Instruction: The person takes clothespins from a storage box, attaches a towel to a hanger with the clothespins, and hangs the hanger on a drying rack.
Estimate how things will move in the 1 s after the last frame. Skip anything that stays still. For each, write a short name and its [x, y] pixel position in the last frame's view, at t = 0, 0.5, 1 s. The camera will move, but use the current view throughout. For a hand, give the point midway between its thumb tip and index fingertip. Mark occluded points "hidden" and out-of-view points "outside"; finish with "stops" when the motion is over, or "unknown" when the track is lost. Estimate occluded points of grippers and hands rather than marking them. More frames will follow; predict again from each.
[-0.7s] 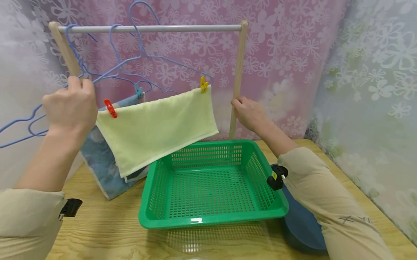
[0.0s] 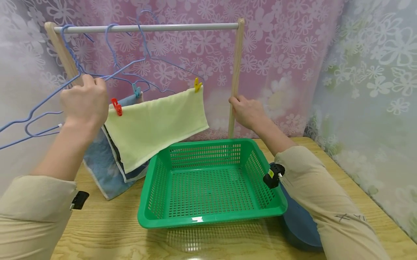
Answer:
left hand: [100, 92] [104, 102] unknown

